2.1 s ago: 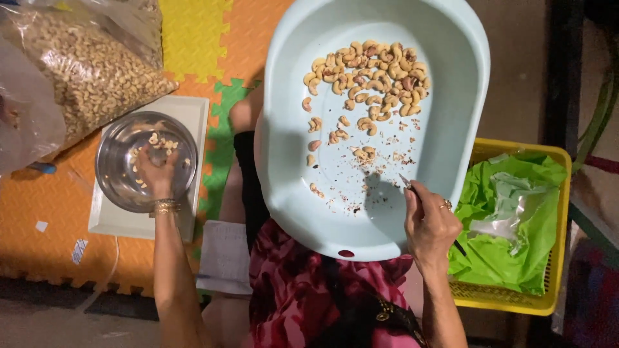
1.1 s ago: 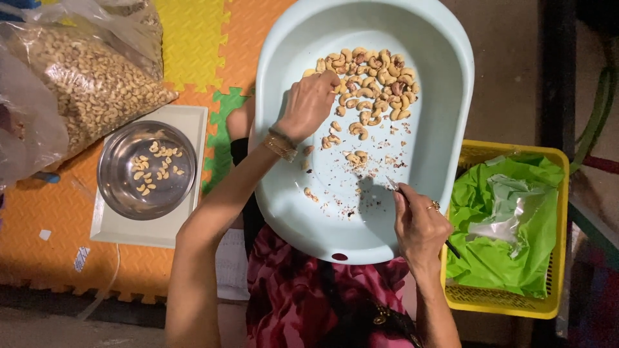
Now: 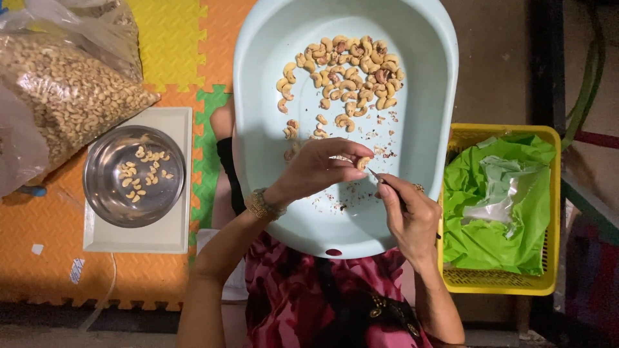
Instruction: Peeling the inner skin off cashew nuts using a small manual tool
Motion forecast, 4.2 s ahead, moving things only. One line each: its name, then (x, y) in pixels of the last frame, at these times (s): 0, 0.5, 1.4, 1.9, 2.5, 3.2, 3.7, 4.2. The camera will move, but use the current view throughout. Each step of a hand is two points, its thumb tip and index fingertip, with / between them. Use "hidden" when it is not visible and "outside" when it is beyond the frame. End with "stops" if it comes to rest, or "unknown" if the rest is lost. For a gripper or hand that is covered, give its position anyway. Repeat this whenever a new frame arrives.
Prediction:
left hand: (360, 176)/(367, 155) (360, 180)/(368, 161) (358, 183)/(365, 167) (359, 186)/(368, 168) (357, 185)/(366, 167) (356, 186)/(363, 168) (357, 183)/(364, 165) (356, 182)/(364, 163)
right hand: (384, 187)/(379, 177) (381, 191)/(376, 183) (378, 192)/(372, 188) (378, 189)/(371, 187) (377, 193)/(369, 187) (373, 189)/(369, 185) (371, 185)/(371, 178) (381, 181)/(379, 172)

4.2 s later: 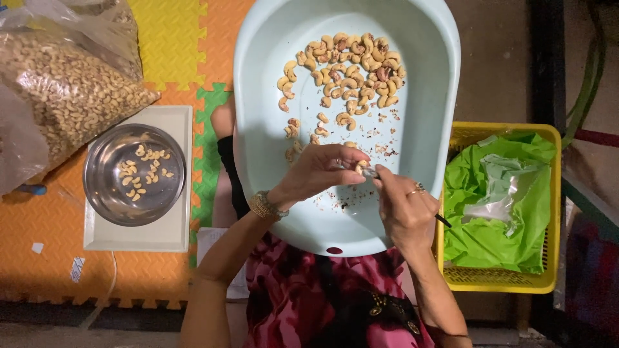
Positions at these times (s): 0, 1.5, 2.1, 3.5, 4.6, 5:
small peeling knife: (371, 174) (368, 172) (375, 168) (371, 170) (389, 161) (381, 168)
cashew nut: (362, 166) (362, 162) (359, 156) (355, 150) (366, 158) (248, 155)
left hand: (357, 179)/(365, 160) (356, 176)/(363, 158) (352, 164)/(361, 154) (347, 158)/(354, 145) (356, 167)/(360, 156) (297, 149)/(296, 137)
right hand: (381, 178)/(379, 169) (374, 181)/(371, 174) (381, 176)/(375, 169) (375, 175)/(367, 170) (390, 164)/(378, 158) (387, 176)/(380, 169)

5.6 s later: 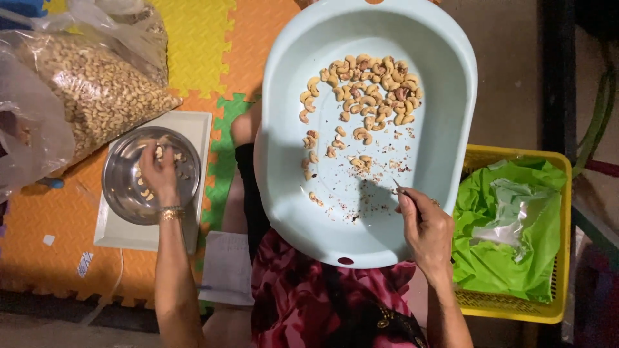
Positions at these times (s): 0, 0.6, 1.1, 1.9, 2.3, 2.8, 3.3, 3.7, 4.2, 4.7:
small peeling knife: (399, 189) (401, 189) (415, 192) (433, 184) (427, 183) (410, 188) (406, 192) stops
cashew nut: (312, 85) (344, 115) (378, 148) (412, 188) (405, 183) (401, 180) stops
left hand: (171, 148)/(154, 140) (312, 75)/(313, 78) (374, 149)/(377, 142) (397, 194)/(406, 180) (399, 196)/(408, 176) (393, 194)/(404, 172) (393, 192)/(403, 172) (392, 195)/(401, 173) stops
right hand: (405, 197)/(399, 192) (403, 201)/(404, 191) (401, 195)/(404, 182) (409, 194)/(420, 180) (407, 192)/(417, 180) (417, 195)/(406, 185) (412, 199)/(402, 191) (409, 198)/(404, 189) (406, 200)/(401, 192) (409, 197)/(404, 188)

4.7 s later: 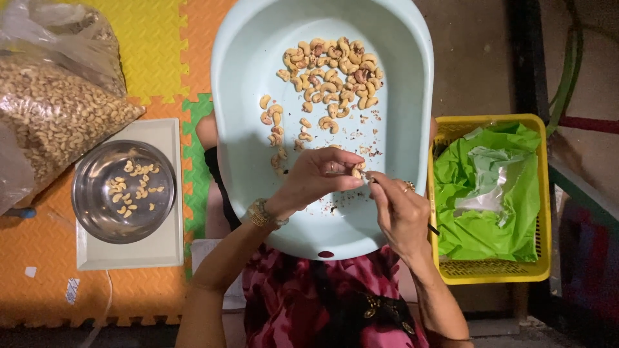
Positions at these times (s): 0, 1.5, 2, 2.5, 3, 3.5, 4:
small peeling knife: (369, 179) (364, 177) (363, 176) (360, 170) (358, 167) (368, 153) (361, 173)
cashew nut: (357, 171) (355, 168) (353, 169) (350, 165) (348, 162) (350, 164) (350, 157)
left hand: (355, 187)/(360, 164) (355, 181)/(347, 161) (354, 180)/(342, 163) (351, 177)/(338, 163) (348, 172)/(337, 161) (349, 173)/(339, 161) (349, 171)/(348, 153)
right hand: (374, 185)/(369, 176) (372, 182)/(365, 177) (368, 184)/(362, 176) (365, 176)/(363, 172) (364, 171)/(363, 166) (373, 160)/(373, 155) (368, 178)/(361, 170)

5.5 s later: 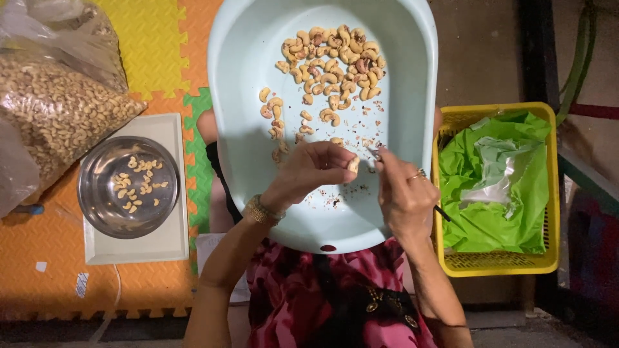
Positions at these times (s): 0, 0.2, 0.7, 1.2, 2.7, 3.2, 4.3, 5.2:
small peeling knife: (376, 155) (369, 169) (361, 172) (363, 171) (366, 171) (368, 169) (384, 170) (366, 181)
right hand: (383, 162)/(381, 153) (375, 175)/(369, 166) (368, 179)/(361, 173) (369, 176)/(364, 170) (373, 178)/(365, 169) (375, 174)/(372, 164) (369, 174)/(371, 167) (369, 186)/(362, 182)

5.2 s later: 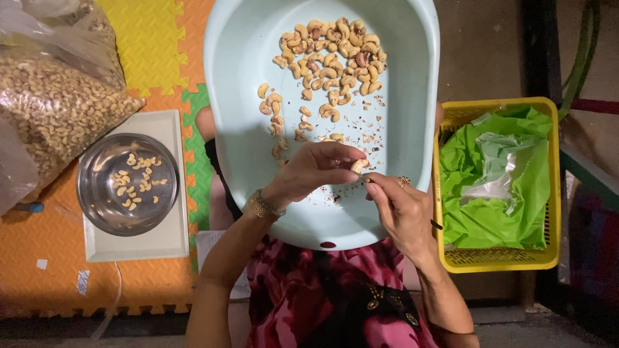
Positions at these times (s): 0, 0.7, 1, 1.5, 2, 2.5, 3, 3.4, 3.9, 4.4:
small peeling knife: (367, 179) (375, 168) (366, 172) (368, 169) (368, 169) (367, 171) (367, 171) (368, 169) (368, 162) (366, 170)
left hand: (348, 179)/(359, 156) (351, 180)/(355, 155) (353, 178)/(356, 154) (353, 181)/(354, 160) (351, 173)/(353, 154) (356, 175)/(350, 151) (359, 175)/(351, 155) (356, 174)/(346, 157) (356, 181)/(349, 162) (356, 173)/(346, 151)
right hand: (370, 184)/(363, 179) (380, 175)/(376, 168) (370, 179)/(364, 174) (373, 174)/(371, 166) (373, 175)/(373, 167) (371, 176)/(365, 171) (371, 178)/(367, 174) (371, 175)/(367, 171) (371, 167)/(370, 163) (370, 176)/(365, 171)

